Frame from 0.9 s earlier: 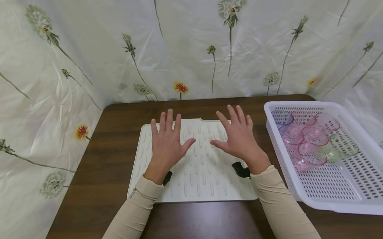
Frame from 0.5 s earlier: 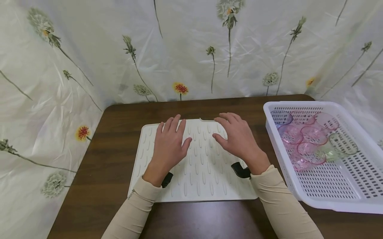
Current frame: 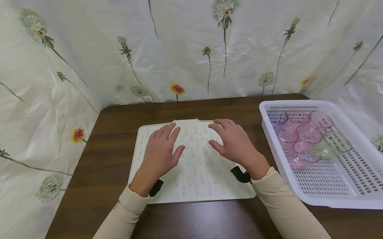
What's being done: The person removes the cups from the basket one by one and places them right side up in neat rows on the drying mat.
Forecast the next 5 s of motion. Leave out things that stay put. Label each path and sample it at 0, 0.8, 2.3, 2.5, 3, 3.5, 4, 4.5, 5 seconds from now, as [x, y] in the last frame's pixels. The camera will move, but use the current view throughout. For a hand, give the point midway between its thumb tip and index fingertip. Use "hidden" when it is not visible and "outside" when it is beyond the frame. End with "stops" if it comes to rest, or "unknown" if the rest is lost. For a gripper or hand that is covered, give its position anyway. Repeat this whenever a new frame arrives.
pink transparent cup: [303, 155] [303, 155] [303, 155] [303, 155] [303, 155] [303, 155] [303, 156] [305, 156] [311, 146]
left hand: [188, 136] [150, 180] [150, 187] stops
right hand: [216, 133] [238, 135] [313, 145] [312, 148] [312, 153] [308, 154] [305, 155] [306, 154] [310, 145]

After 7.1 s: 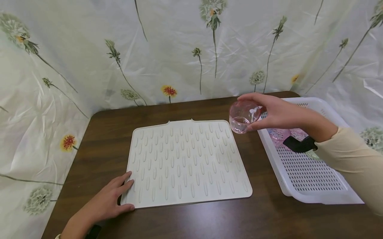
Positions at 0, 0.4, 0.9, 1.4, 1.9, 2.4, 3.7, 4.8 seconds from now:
pink transparent cup: [244, 116] [229, 119] [211, 122] [196, 125] [185, 124] [176, 125] [152, 126] [148, 130]
right hand: [247, 115] [234, 119] [216, 121] [202, 125] [192, 123] [182, 122] [159, 123] [157, 127]

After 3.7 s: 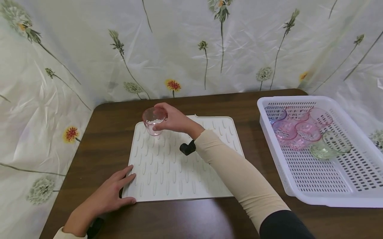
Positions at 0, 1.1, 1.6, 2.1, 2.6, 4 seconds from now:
right hand: [162, 118] [160, 122] [160, 123] [160, 123] [165, 122] [185, 120]

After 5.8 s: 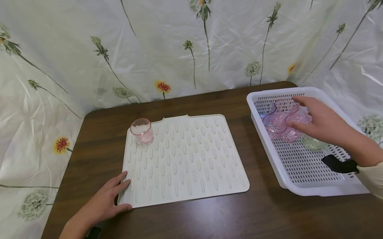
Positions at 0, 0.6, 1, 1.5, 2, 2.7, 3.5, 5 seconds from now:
green transparent cup: [315, 141] [315, 141] [315, 141] [318, 136] [322, 134] [332, 127] [324, 109] [258, 85]
right hand: [294, 113] [316, 122] [320, 127] [318, 132] [323, 131] [331, 124] [323, 106] [259, 80]

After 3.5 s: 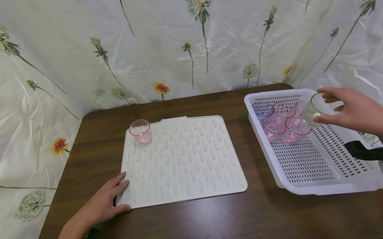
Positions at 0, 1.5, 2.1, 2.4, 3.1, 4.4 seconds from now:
green transparent cup: [318, 110] [255, 86] [231, 85] [219, 88] [197, 93] [175, 105]
right hand: [318, 107] [257, 81] [234, 81] [223, 84] [203, 89] [181, 102]

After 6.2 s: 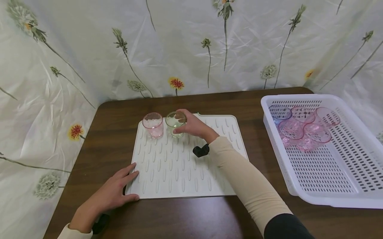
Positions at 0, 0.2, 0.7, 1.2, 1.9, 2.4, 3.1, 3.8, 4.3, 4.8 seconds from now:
right hand: [182, 121] [182, 122] [184, 120] [201, 106] [243, 102] [277, 105] [315, 114] [330, 123] [327, 129] [319, 135]

